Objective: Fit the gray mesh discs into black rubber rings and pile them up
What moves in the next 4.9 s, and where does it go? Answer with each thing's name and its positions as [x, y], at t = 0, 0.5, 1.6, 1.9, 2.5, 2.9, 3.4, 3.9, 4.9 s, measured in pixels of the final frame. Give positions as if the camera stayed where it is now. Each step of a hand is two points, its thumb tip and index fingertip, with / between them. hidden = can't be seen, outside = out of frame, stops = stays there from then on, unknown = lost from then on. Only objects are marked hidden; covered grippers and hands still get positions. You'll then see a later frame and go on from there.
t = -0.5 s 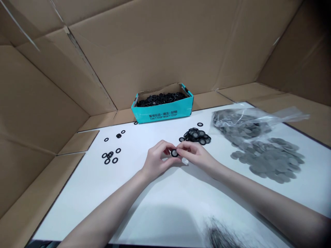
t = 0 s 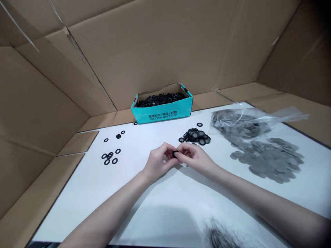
black rubber ring with mesh disc: [175, 154] [176, 153] [176, 153] [177, 151] [198, 128] [192, 131] [194, 131] hidden hidden
black rubber ring: [118, 136] [118, 136] [118, 136] [118, 136] [120, 136] [120, 136] [121, 135] [126, 132] [130, 132]
left hand: [181, 159]/[176, 153] [180, 157]/[179, 151] [178, 156]/[178, 150] [176, 155]/[180, 147] [132, 131]/[137, 130] [122, 138]/[123, 133] [121, 138]/[123, 132] [127, 133]/[129, 129] [132, 132]/[134, 129]
right hand: [175, 155]/[177, 159] [175, 153]/[177, 156] [174, 153]/[177, 156] [175, 150]/[176, 154] [198, 129]/[195, 127] [195, 133]/[193, 133] [197, 127]/[205, 139] [246, 139]/[262, 149] [245, 149]/[248, 150]

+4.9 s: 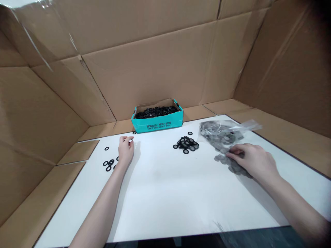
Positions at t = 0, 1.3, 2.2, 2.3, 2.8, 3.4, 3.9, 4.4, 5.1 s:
black rubber ring: [130, 141] [165, 152] [169, 155] stops
gray mesh disc: [229, 154] [167, 151] [168, 156] [168, 156] hidden hidden hidden hidden hidden
left hand: [132, 141]/[134, 138] [168, 156]/[168, 150] [170, 158]/[168, 148] [171, 159]/[168, 148] [170, 156]/[168, 150] [170, 157]/[167, 156] [170, 157]/[167, 156] [168, 159]/[169, 159] [169, 158]/[169, 155]
right hand: [228, 153]/[231, 154] [167, 151]/[168, 152] [170, 156]/[172, 161] [171, 158]/[172, 162] [171, 158]/[172, 162] [172, 158]/[174, 162] [172, 158]/[173, 162] [172, 159]/[174, 162] [171, 158]/[172, 161]

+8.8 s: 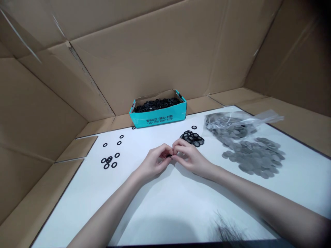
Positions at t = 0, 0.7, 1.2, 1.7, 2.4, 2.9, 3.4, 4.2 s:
black rubber ring: [170, 156] [170, 156] [170, 156] [170, 154] [171, 156] [172, 154] [180, 140] [191, 134]
gray mesh disc: hidden hidden hidden [170, 154] [171, 156] [172, 154] [180, 140] [191, 134]
left hand: [171, 159]/[172, 157] [171, 159]/[171, 157] [169, 160]/[172, 157] [176, 160]/[171, 149] [177, 160]/[173, 151] [175, 159]/[175, 149] [164, 149]/[165, 138] [120, 145]/[124, 139]
right hand: [173, 155]/[175, 159] [173, 156]/[174, 158] [174, 156]/[176, 160] [171, 152]/[172, 157] [167, 155]/[172, 160] [169, 155]/[171, 158] [180, 140]/[181, 142] [201, 134]/[195, 133]

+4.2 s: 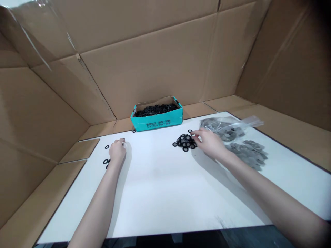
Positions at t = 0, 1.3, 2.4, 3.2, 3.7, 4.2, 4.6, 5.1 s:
black rubber ring: hidden [127, 143] [127, 142] [167, 153] [165, 152] [169, 152] stops
gray mesh disc: hidden hidden [246, 141] [175, 147] [167, 151] stops
left hand: [121, 147]/[125, 142] [125, 144]/[129, 140] [127, 143]/[131, 139] [171, 156]/[168, 148] [172, 157]/[166, 150] [172, 155]/[168, 150] [170, 152]/[165, 149] [168, 152]/[166, 148]
right hand: [196, 136]/[191, 136] [238, 147]/[237, 146] [249, 142]/[244, 140] [175, 146]/[176, 144] [169, 150]/[169, 150] [171, 151]/[169, 152] [171, 153]/[168, 153] [172, 154]/[173, 157]

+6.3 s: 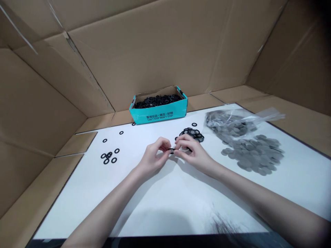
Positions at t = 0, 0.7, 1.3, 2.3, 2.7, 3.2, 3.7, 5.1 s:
left hand: [170, 150]/[170, 149] [168, 153]/[174, 153] [171, 152]/[173, 149] [169, 154]/[172, 149] [173, 152]/[173, 150] [172, 156]/[174, 155] [173, 153]/[173, 150] [171, 155]/[173, 152]

